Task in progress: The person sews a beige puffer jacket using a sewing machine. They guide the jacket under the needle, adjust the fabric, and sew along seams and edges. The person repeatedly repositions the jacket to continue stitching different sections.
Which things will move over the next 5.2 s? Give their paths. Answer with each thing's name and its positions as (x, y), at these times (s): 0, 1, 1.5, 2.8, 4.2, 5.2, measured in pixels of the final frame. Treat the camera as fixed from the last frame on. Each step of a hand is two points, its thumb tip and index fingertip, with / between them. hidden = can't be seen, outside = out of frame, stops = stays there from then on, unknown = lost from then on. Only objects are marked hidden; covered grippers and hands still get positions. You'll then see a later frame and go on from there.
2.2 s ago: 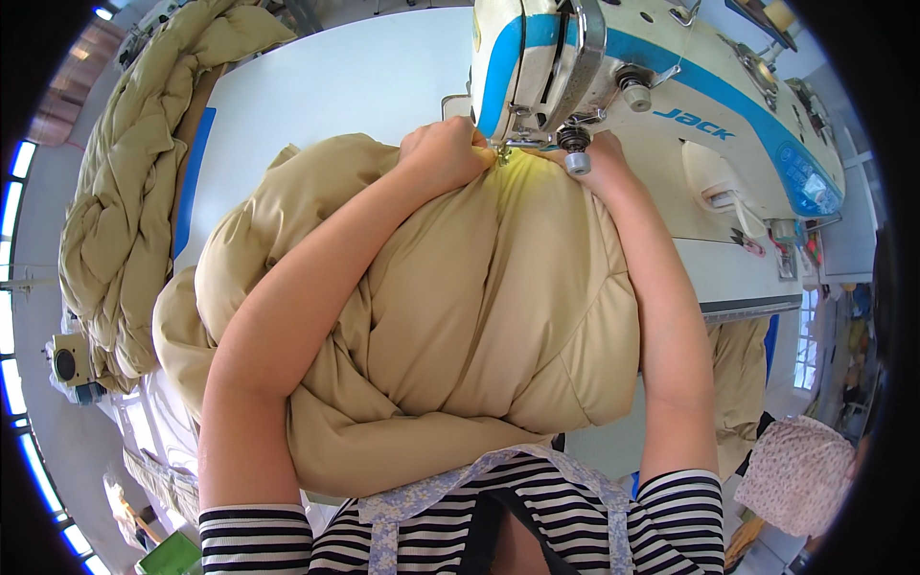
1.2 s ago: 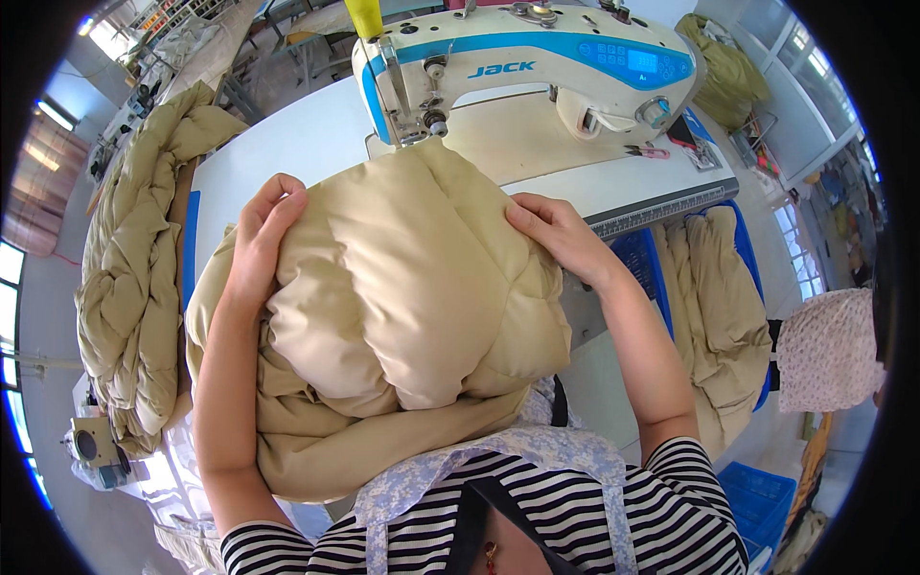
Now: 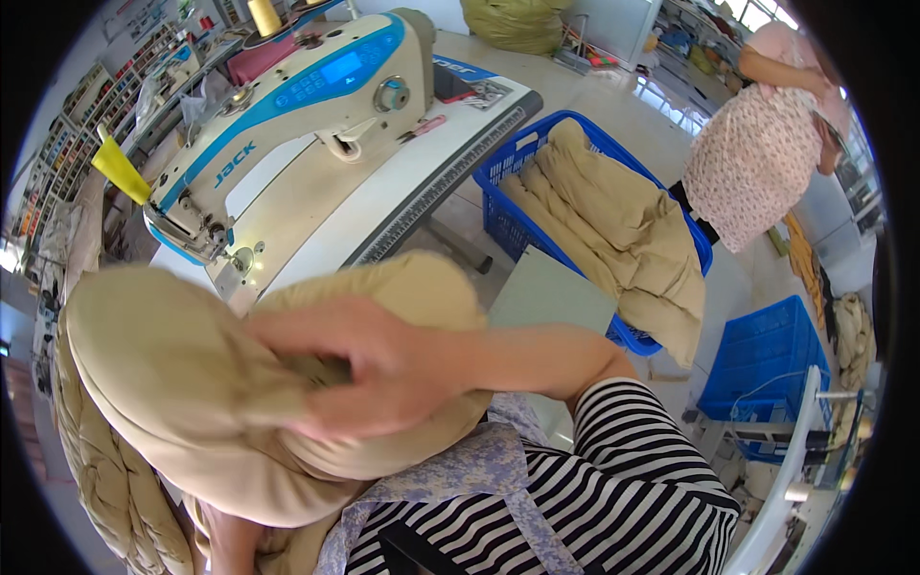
beige puffer jacket: (266, 395) (670, 184) (542, 215) stops
beige puffer jacket: (115, 496) (115, 496) (115, 496) (132, 476) (202, 455) (186, 470)
left hand: (269, 478)/(220, 431) (423, 82)/outside (205, 372)/(196, 343) (174, 532)/(186, 523) (139, 296)/(119, 299) unknown
right hand: (312, 399)/(262, 344) (723, 173)/(749, 161) (535, 182)/(530, 171) (190, 344)/(205, 351) (280, 419)/(247, 419) (141, 385)/(161, 408)

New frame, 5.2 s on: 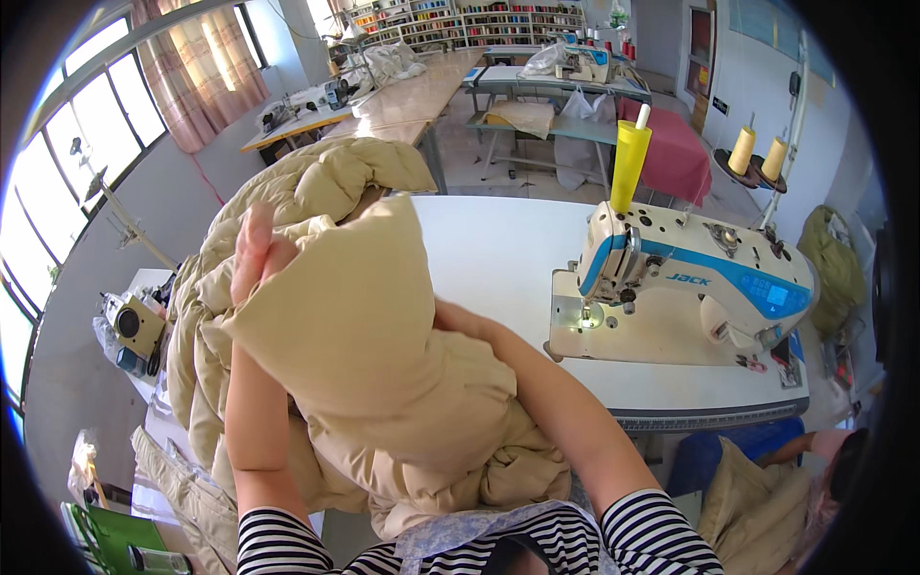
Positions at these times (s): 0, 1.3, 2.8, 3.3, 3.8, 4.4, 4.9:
beige puffer jacket: (374, 374) (344, 405) (439, 399) (443, 398) (438, 392) (444, 376) (445, 371)
left hand: (240, 229)/(253, 241) (311, 48)/(313, 54) (580, 357)/(572, 352) (569, 348)/(568, 331) (563, 375)/(576, 347) (569, 355)/(581, 326) (569, 352)/(582, 324)
right hand: (420, 280)/(400, 304) (452, 551)/(467, 530) (591, 376)/(592, 382) (589, 378)/(590, 360) (586, 375)/(590, 352) (593, 355)/(594, 333) (595, 354)/(594, 330)

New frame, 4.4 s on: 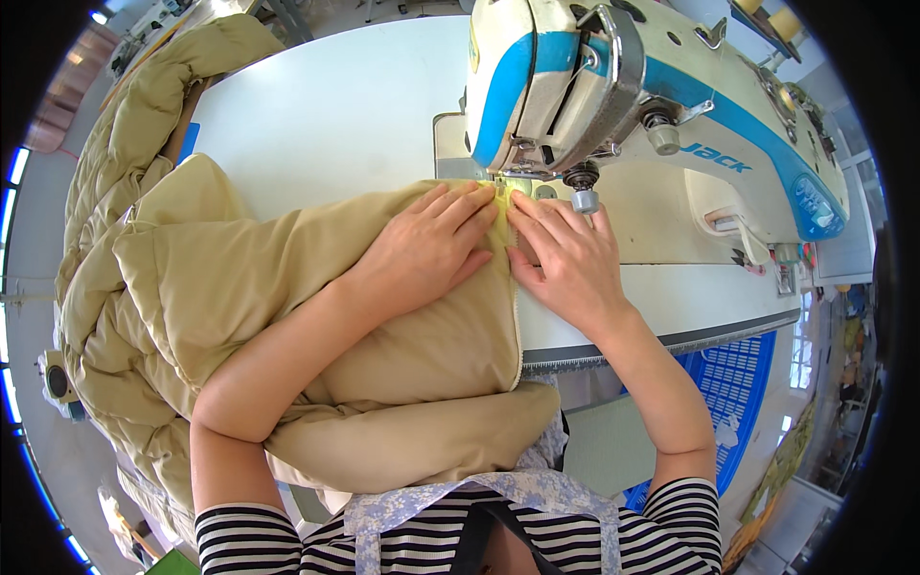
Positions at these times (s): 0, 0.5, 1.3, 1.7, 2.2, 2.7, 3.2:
beige puffer jacket: (309, 316) (309, 306) (313, 306) (306, 341) (295, 349) (293, 388) (289, 353)
left hand: (482, 255)/(496, 205) (481, 249)/(496, 202) (478, 243)/(493, 194) (326, 299)/(333, 247) (322, 221)/(352, 180) (443, 320)/(436, 298) (445, 275)/(434, 263)
right hand: (521, 248)/(519, 213) (525, 244)/(519, 209) (521, 235)/(520, 199) (488, 394)/(471, 381) (456, 418)/(456, 413) (457, 460)/(469, 450) (460, 330)/(473, 281)

